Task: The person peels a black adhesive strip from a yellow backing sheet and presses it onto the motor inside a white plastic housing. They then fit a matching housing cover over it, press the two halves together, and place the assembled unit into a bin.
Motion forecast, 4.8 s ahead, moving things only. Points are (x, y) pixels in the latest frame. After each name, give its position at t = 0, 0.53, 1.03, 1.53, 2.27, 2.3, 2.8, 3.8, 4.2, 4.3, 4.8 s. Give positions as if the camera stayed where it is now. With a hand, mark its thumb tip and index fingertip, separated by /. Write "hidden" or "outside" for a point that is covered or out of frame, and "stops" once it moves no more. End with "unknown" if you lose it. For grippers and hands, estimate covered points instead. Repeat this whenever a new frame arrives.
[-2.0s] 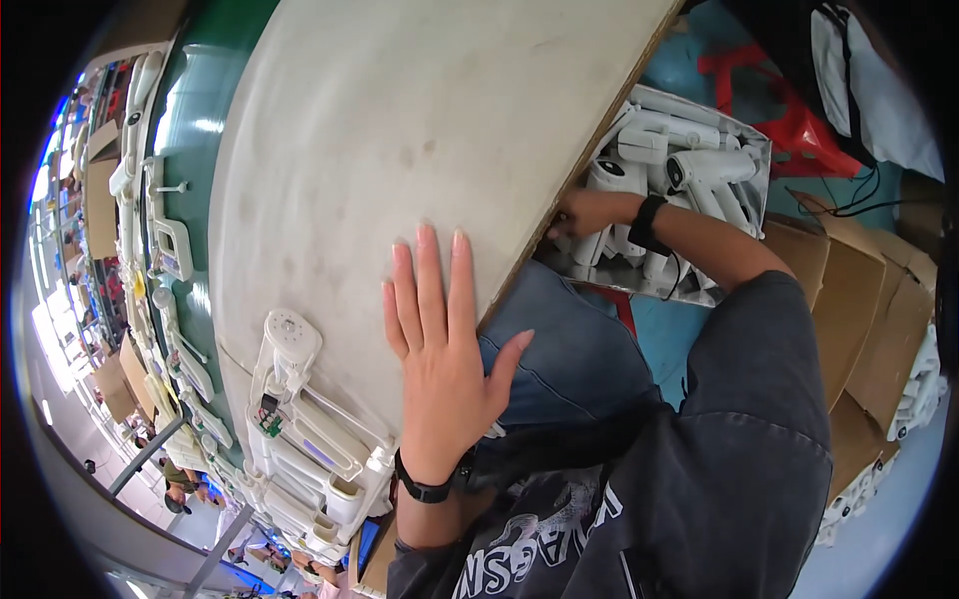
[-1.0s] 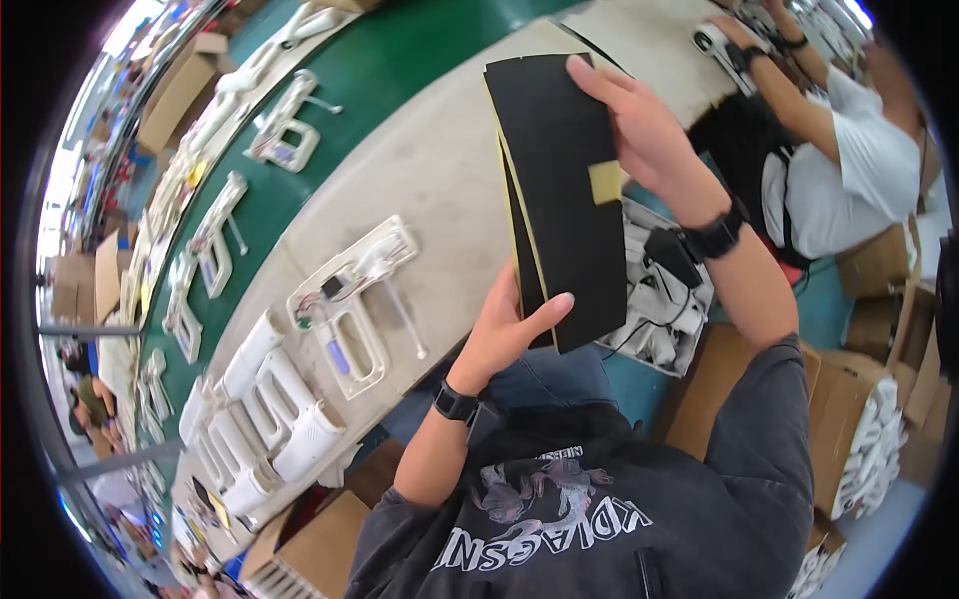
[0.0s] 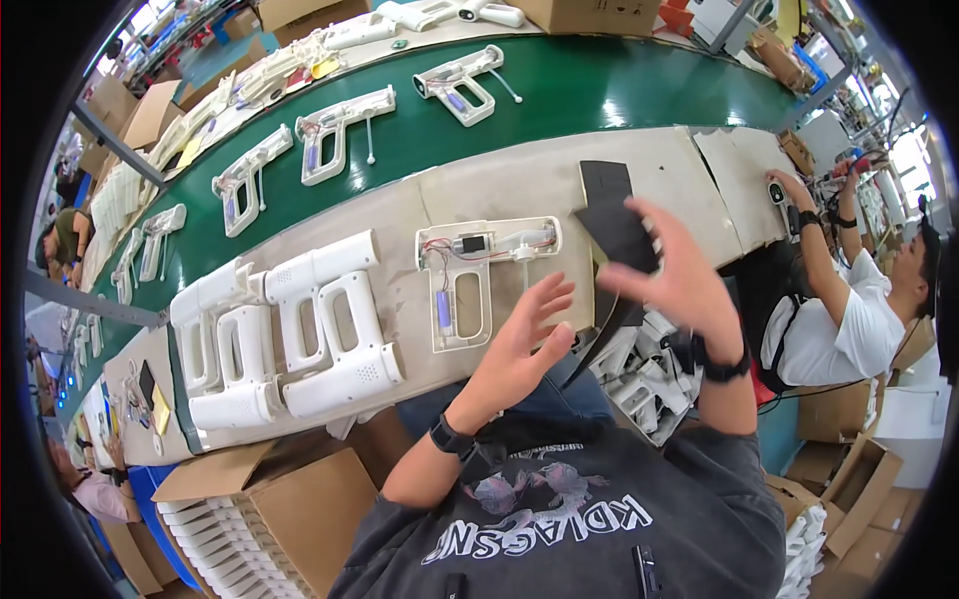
black foam pad sheet with exposed yellow backing: (617, 262) (502, 383) (465, 407) (460, 418) (637, 296) (648, 292) (614, 252) (620, 228) stops
white housing cover with vent holes: (240, 382) (240, 382) (240, 382) (240, 382) (240, 382) (240, 382) (240, 382) (232, 397) (267, 446) (287, 424) (483, 256)
small black foam pad: hidden (522, 343) (473, 296) (444, 307) (443, 301) (443, 301) (443, 301) (443, 301) (443, 301) (443, 301) hidden
left hand: (574, 324)/(562, 278) (518, 387)/(519, 351) (471, 412)/(474, 386) (467, 420)/(469, 397) (498, 366)/(477, 314) (485, 355)/(457, 306) (506, 345)/(448, 303) (362, 420)/(355, 408) (354, 421)/(325, 405) (355, 425)/(325, 408) (469, 306)/(468, 271)
right hand: (608, 273)/(638, 195) (549, 339)/(524, 314) (489, 306)/(476, 286) (467, 298)/(441, 299) (646, 313)/(625, 276) (664, 272)/(645, 243) (604, 261)/(614, 215) (279, 337)/(245, 345) (341, 410)/(301, 410) (387, 432)/(344, 424) (560, 232)/(524, 174)

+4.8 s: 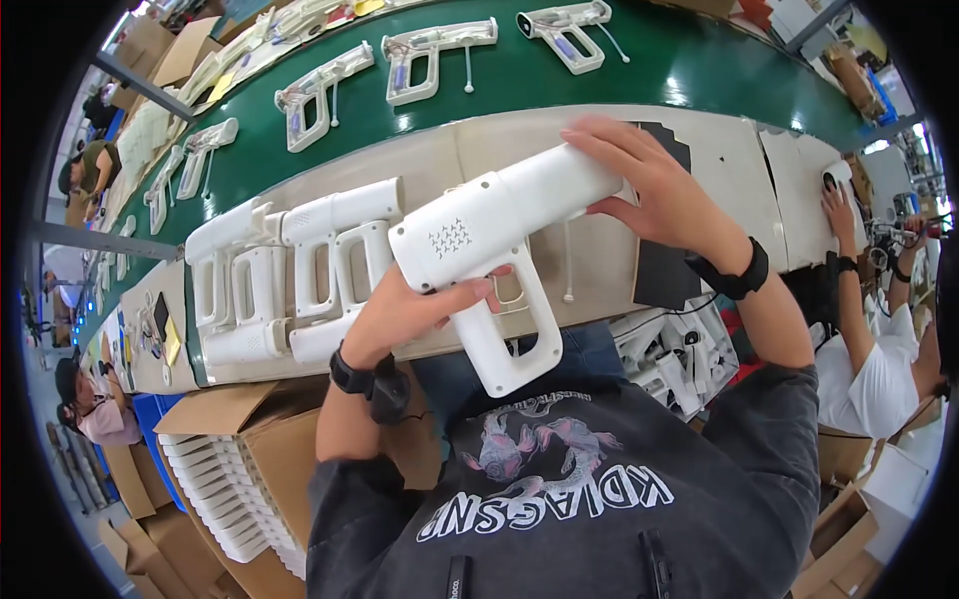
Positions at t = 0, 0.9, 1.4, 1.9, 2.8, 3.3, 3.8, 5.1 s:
white housing with motor and battery: (517, 288) (521, 216) (522, 214) (522, 207) (518, 210) (518, 209) (519, 206) (538, 251)
white housing cover with vent holes: (502, 232) (517, 202) (518, 199) (519, 193) (515, 202) (517, 205) (518, 200) (530, 244)
left hand: (482, 282)/(488, 241) (470, 229)/(459, 179) (472, 232)/(459, 181) (471, 227)/(457, 178) (475, 227)/(459, 179) (477, 220)/(462, 173) (475, 212)/(459, 167) (504, 285)/(483, 225)
right hand: (597, 211)/(564, 143) (583, 214)/(566, 159) (584, 211)/(565, 159) (588, 206)/(566, 153) (576, 188)/(556, 154) (581, 192)/(560, 148) (579, 189)/(559, 145) (610, 222)/(584, 173)

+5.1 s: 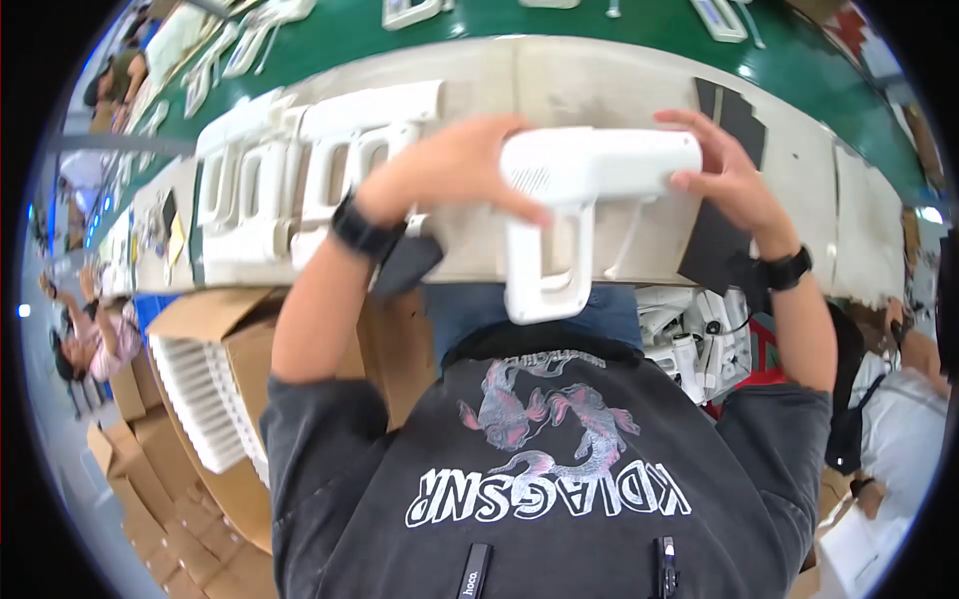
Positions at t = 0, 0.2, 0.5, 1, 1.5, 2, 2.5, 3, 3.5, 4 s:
black foam pad sheet with exposed yellow backing: (727, 202) (727, 202) (727, 202) (727, 202) (727, 202) (727, 202) (734, 182) (477, 248) (446, 297) (493, 265)
white housing with motor and battery: (584, 189) (601, 272) (610, 302) (690, 276) (834, 189) (861, 201) stops
white housing cover with vent holes: (578, 178) (600, 259) (609, 310) (693, 265) (838, 183) (865, 201) (862, 207) stops
white housing with motor and battery: (719, 18) (719, 18) (719, 18) (719, 18) (719, 18) (719, 18) outside outside (572, 129) (560, 132)
left hand: (537, 220)/(524, 149) (561, 313)/(552, 221) (558, 348)/(571, 265) (607, 274)/(610, 203) (534, 203)/(543, 182) (598, 213)/(590, 185) (719, 216)/(692, 150) (494, 296)/(487, 214) (470, 307)/(467, 237) (508, 276)/(511, 232)
right hand: (670, 179)/(651, 120) (681, 270)/(669, 192) (674, 336)/(688, 248) (776, 267)/(771, 220) (856, 250)/(845, 243) (837, 161)/(848, 159) (744, 56)/(742, 45) (703, 88)/(715, 74) (553, 232)/(553, 217) (541, 234)/(523, 201)

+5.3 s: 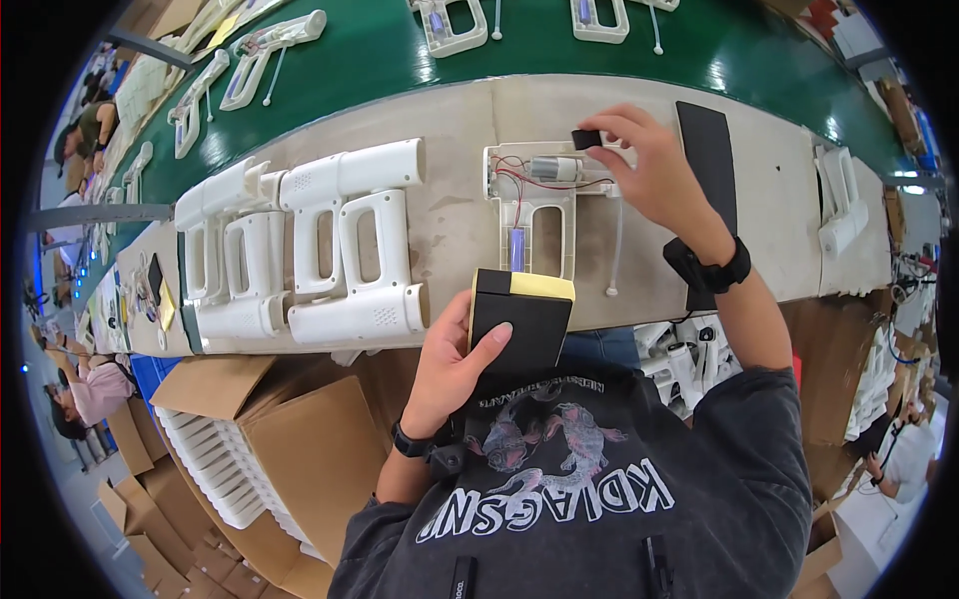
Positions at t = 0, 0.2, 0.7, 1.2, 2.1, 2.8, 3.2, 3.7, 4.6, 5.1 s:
black foam pad sheet with exposed yellow backing: (518, 322) (524, 322) (548, 257) (560, 252) (553, 244) (433, 236) (450, 194) stops
white housing with motor and battery: (547, 186) (547, 186) (547, 186) (547, 186) (547, 186) (547, 186) (564, 187) stops
small black foam pad: (586, 139) (567, 157) (621, 151) (629, 156) (604, 155) (654, 247) (637, 248) stops
small black foam pad: (493, 282) (497, 280) (506, 189) (512, 218) (503, 197) (439, 148) (403, 123) stops
left hand: (508, 328)/(504, 289) (511, 324)/(507, 287) (530, 210)/(522, 174) (540, 237)/(539, 191) (537, 215)/(528, 177) (360, 173)/(340, 139) (543, 193)/(554, 152) (555, 196)/(576, 161) (551, 194)/(574, 165) (556, 177)/(566, 162)
right hand: (593, 151)/(584, 127) (579, 163)/(572, 140) (625, 163)/(616, 157) (640, 159)/(621, 160) (610, 166)/(605, 153) (667, 260)/(657, 234) (622, 195)/(623, 170) (641, 196)/(618, 178) (646, 194)/(618, 179) (638, 195)/(613, 178)

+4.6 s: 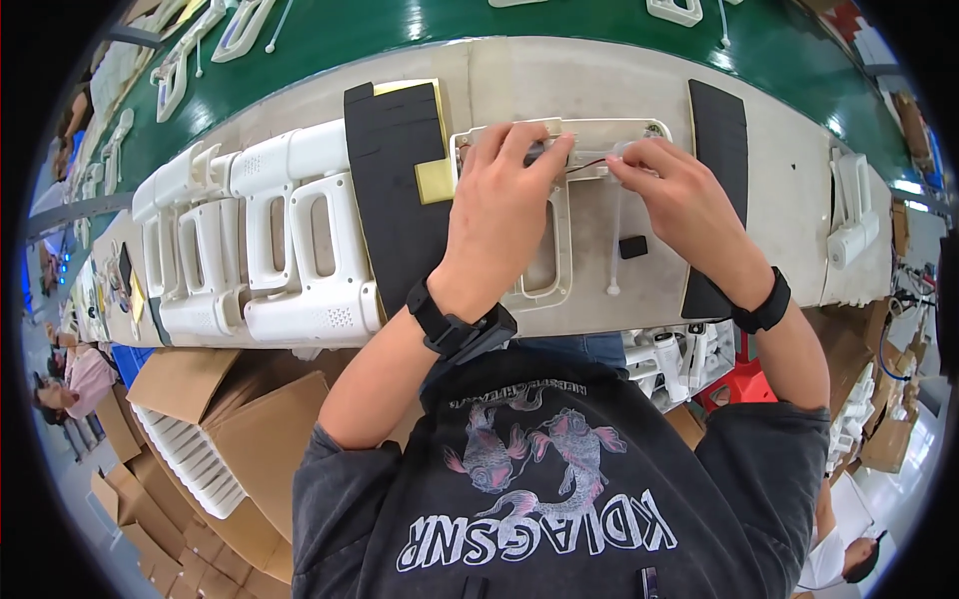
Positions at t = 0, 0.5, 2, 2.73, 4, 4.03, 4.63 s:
black foam pad sheet with exposed yellow backing: (402, 195) (402, 195) (380, 231) (501, 407) (513, 358) stops
white housing with motor and battery: (557, 168) (557, 163) (537, 177) (546, 173) stops
small black foam pad: (632, 246) (632, 246) (632, 246) (632, 246) (634, 247) (633, 248) (514, 264)
small black foam pad: (360, 94) (360, 94) (342, 87) (491, 396) (543, 146) stops
left hand: (535, 177)/(565, 143) (542, 156)/(555, 140) (389, 202)/(359, 157) (497, 438)/(501, 392) (513, 376)/(518, 331) (516, 377)/(522, 333) (513, 393)/(520, 343)
right hand: (648, 182)/(617, 163) (638, 183)/(611, 161) (561, 175)/(521, 152) (507, 415)/(480, 382) (646, 254)/(638, 228) (644, 253)/(636, 228) (554, 260)/(515, 245)

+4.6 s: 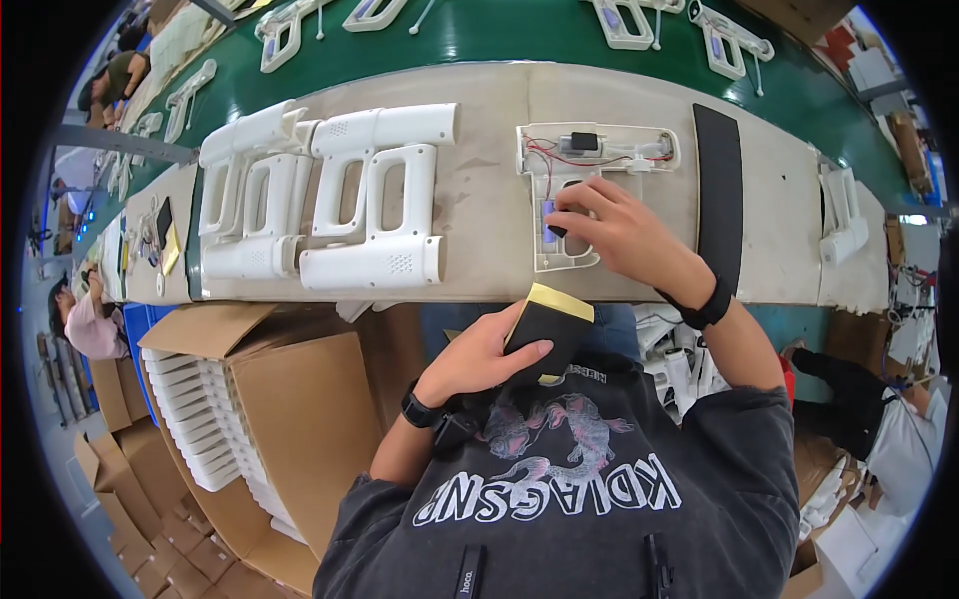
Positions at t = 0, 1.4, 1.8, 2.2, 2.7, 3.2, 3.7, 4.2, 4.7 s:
black foam pad sheet with exposed yellow backing: (548, 332) (704, 241) (709, 228) stops
white housing with motor and battery: (584, 162) (584, 162) (583, 161) (593, 163) (589, 164) (591, 168) (624, 146) (811, 222) (815, 221)
white housing cover with vent holes: (372, 142) (371, 145) (365, 133) (550, 106) (591, 150) (595, 153) (639, 132) (825, 217) (827, 215)
white housing with motor and battery: (728, 37) (728, 37) (728, 37) (728, 37) (728, 37) (728, 37) (728, 37) (776, 52) (791, 52)
left hand: (548, 347)/(554, 307) (362, 209)/(316, 170) (361, 208)/(308, 157) (525, 239)/(448, 148) (541, 161)/(528, 109) (545, 170)/(541, 121) (588, 137)/(576, 80) (746, 97)/(746, 72) (751, 84)/(756, 68)
right hand: (586, 236)/(557, 216) (705, 175)/(697, 136) (634, 175)/(614, 128) (665, 153)/(659, 85) (666, 170)/(662, 119) (660, 171)/(652, 126) (706, 160)/(694, 121) (821, 280)/(818, 275) (819, 267)/(824, 284)

